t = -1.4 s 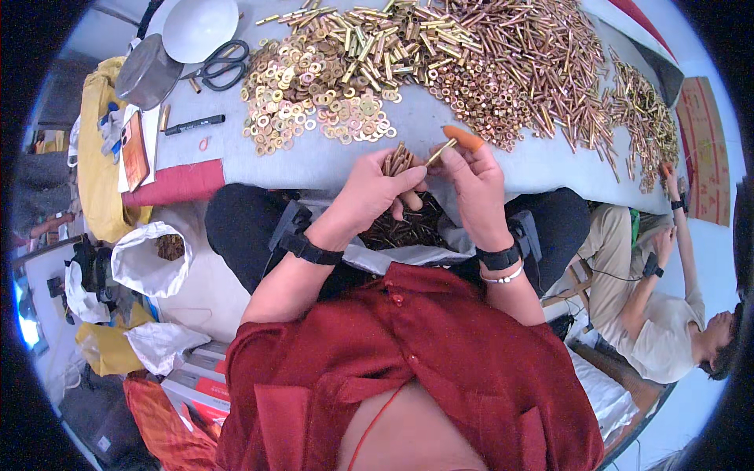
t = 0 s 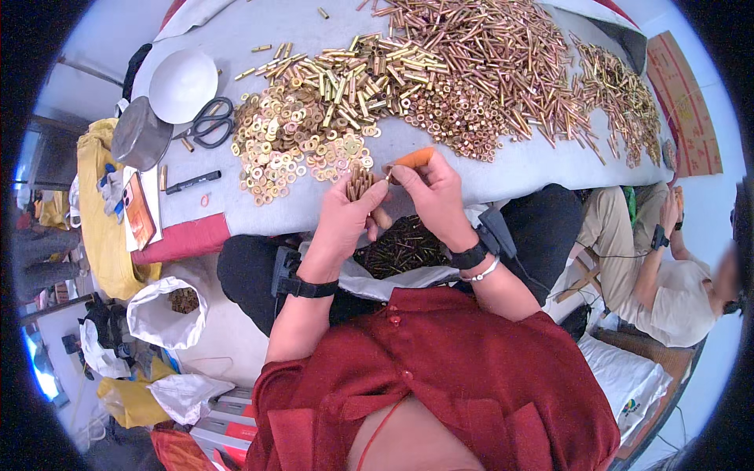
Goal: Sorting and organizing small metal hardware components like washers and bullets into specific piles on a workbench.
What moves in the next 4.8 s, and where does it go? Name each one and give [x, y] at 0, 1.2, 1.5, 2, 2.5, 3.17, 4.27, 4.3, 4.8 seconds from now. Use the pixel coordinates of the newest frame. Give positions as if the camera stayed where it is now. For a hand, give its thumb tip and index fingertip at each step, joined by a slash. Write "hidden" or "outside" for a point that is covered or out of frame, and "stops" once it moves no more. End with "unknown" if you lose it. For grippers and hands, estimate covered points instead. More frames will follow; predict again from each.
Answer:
bunch of threaded bolts: [359, 184] [358, 185] [365, 185] [372, 187] [380, 189] [358, 180] [386, 168] [387, 168] [398, 168]
left hand: [385, 182]/[380, 184] [382, 183]/[377, 181] [388, 186]/[386, 187] [393, 186]/[389, 184] [397, 190]/[385, 184] [381, 177]/[376, 177] [405, 173]/[396, 173] [406, 174]/[398, 175] [416, 179]/[406, 180]
right hand: [399, 169]/[398, 165] [397, 173]/[405, 167] [402, 176]/[400, 163] [407, 178]/[404, 169] [408, 175]/[415, 170] [400, 165]/[394, 157] [432, 160]/[424, 147] [432, 160]/[424, 147] [432, 165]/[432, 162]

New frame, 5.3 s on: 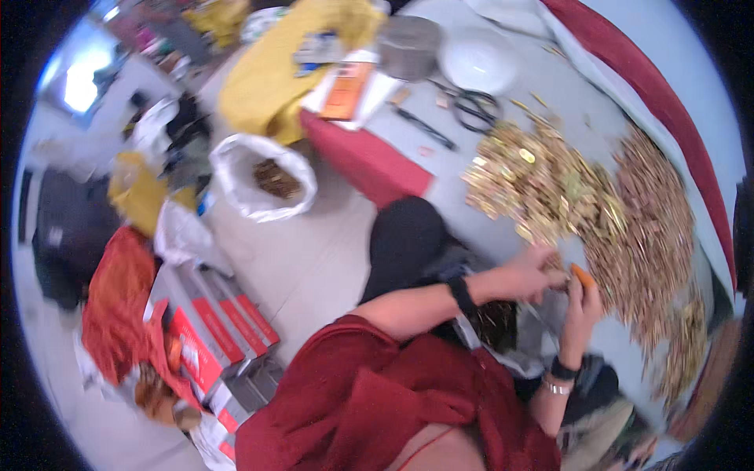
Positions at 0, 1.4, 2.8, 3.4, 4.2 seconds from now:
bunch of threaded bolts: [554, 264] [571, 345] [618, 442] [625, 446] [632, 338]
left hand: [566, 276]/[560, 275] [577, 371]/[568, 367] [603, 458]/[598, 447] [625, 465]/[633, 432] [625, 470]/[651, 441]
right hand: [574, 279]/[573, 267] [598, 323]/[573, 316] [578, 296]/[546, 294] [577, 300]/[546, 297] [638, 413]/[618, 399]

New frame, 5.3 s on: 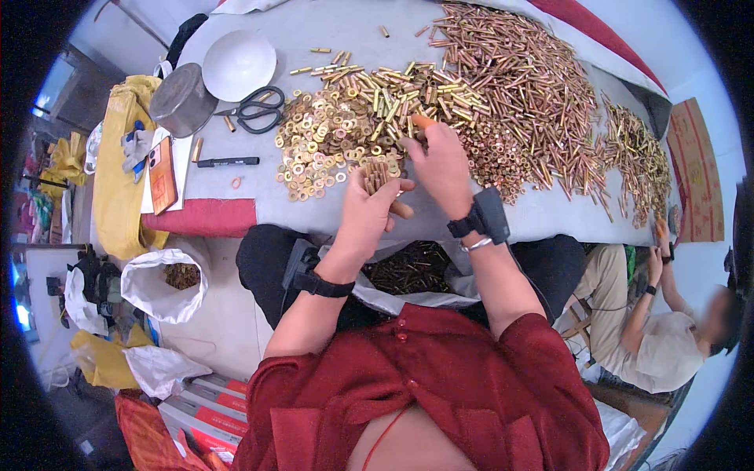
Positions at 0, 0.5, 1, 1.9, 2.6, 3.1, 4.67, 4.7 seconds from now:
bunch of threaded bolts: [376, 178] [387, 186] [413, 210] [393, 191] [394, 182] [425, 183] [400, 190] [401, 188]
brass sleeve: hidden [425, 173] [443, 218] [414, 192] [417, 180] hidden hidden hidden
left hand: [397, 176]/[395, 170] [409, 189]/[409, 189] [439, 220]/[433, 224] [414, 193]/[414, 194] [416, 183]/[412, 179] [440, 192]/[436, 190] [430, 199]/[430, 195] [427, 198]/[427, 195]
right hand: [410, 140]/[417, 124] [443, 179]/[437, 166] [454, 225]/[445, 207] [430, 186]/[433, 182] [465, 171]/[474, 170] [472, 185]/[469, 171] [469, 172]/[438, 178] [477, 170]/[432, 177]

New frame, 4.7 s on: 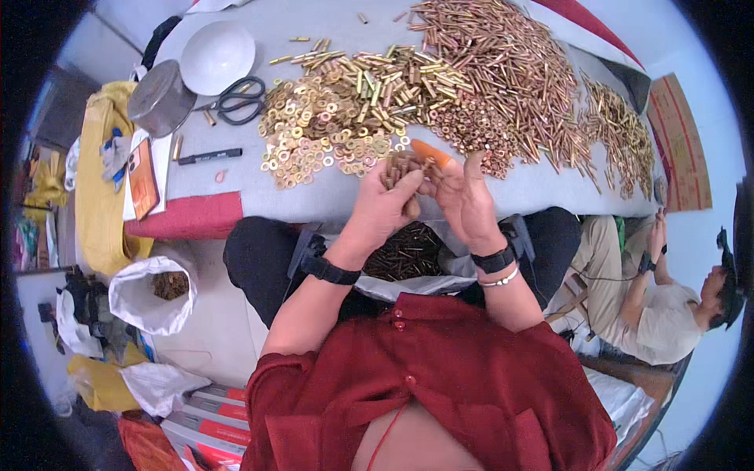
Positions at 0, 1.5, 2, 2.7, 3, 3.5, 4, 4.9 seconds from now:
bunch of threaded bolts: [399, 168] [387, 171] [387, 171] [392, 172] [385, 173] [379, 167] [414, 161] [427, 170]
left hand: [427, 177]/[426, 174] [410, 170]/[407, 171] [409, 170]/[408, 171] [411, 175]/[409, 176] [407, 175]/[404, 176] [401, 170]/[399, 170] [428, 168]/[422, 169] [443, 177]/[443, 169]
right hand: [475, 147]/[430, 156] [435, 157]/[436, 141] [422, 143]/[424, 139] [422, 174]/[424, 169] [447, 161]/[455, 150] [439, 143]/[444, 137] [453, 158]/[447, 150] [467, 158]/[454, 145]

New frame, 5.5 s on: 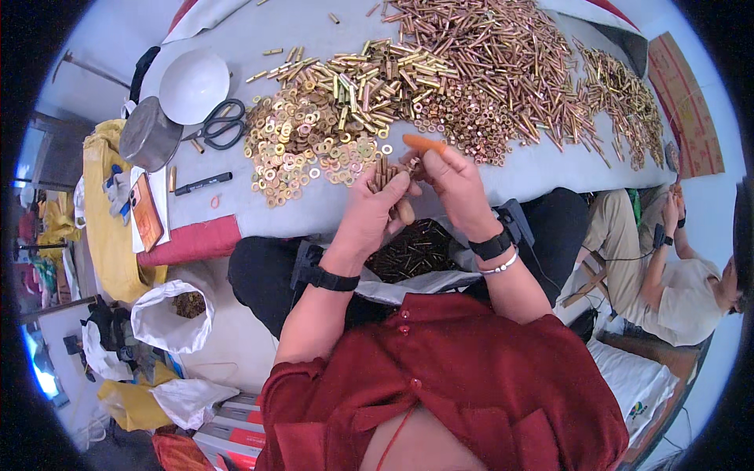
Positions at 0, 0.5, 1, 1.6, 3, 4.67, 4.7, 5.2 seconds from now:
bunch of threaded bolts: [383, 175] [379, 172] [423, 222] [396, 224] [360, 159] [375, 172] stops
brass sleeve: hidden hidden hidden hidden hidden [433, 151] [433, 150] [408, 166]
left hand: [403, 174]/[406, 174] [398, 170]/[404, 168] [442, 231]/[439, 234] [410, 237]/[402, 236] [382, 157]/[389, 160] [397, 170]/[396, 172] [398, 172]/[397, 173] [404, 172]/[404, 178]
right hand: [431, 150]/[409, 144] [474, 141]/[426, 149] [407, 132]/[407, 124] [419, 172]/[420, 165] [440, 165]/[439, 153] [441, 145]/[437, 136] [442, 143]/[438, 134] [419, 165]/[416, 150]

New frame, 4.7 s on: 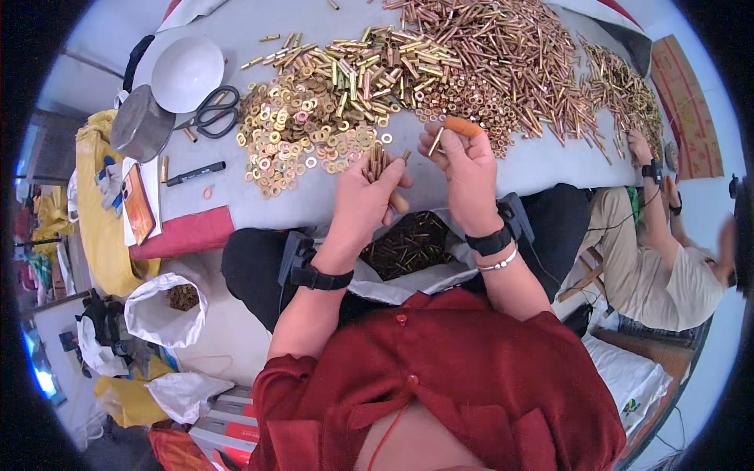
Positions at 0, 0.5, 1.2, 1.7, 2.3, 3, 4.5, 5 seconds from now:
brass sleeve: [436, 141] [410, 157] [387, 157] [393, 154] hidden hidden hidden hidden
small hex nut: hidden hidden hidden hidden [410, 151] [424, 174] [416, 147] [419, 150]
left hand: [399, 163]/[398, 165] [406, 163]/[406, 169] [385, 159]/[382, 157] [390, 158]/[386, 158] [401, 166]/[397, 165] [413, 180]/[408, 177] [406, 159]/[404, 161] [404, 158]/[406, 162]
right hand: [445, 135]/[442, 125] [421, 156]/[419, 141] [406, 146]/[410, 143] [429, 127]/[435, 118] [417, 154]/[418, 148] [438, 170]/[430, 159] [460, 129]/[417, 141] [468, 127]/[410, 137]

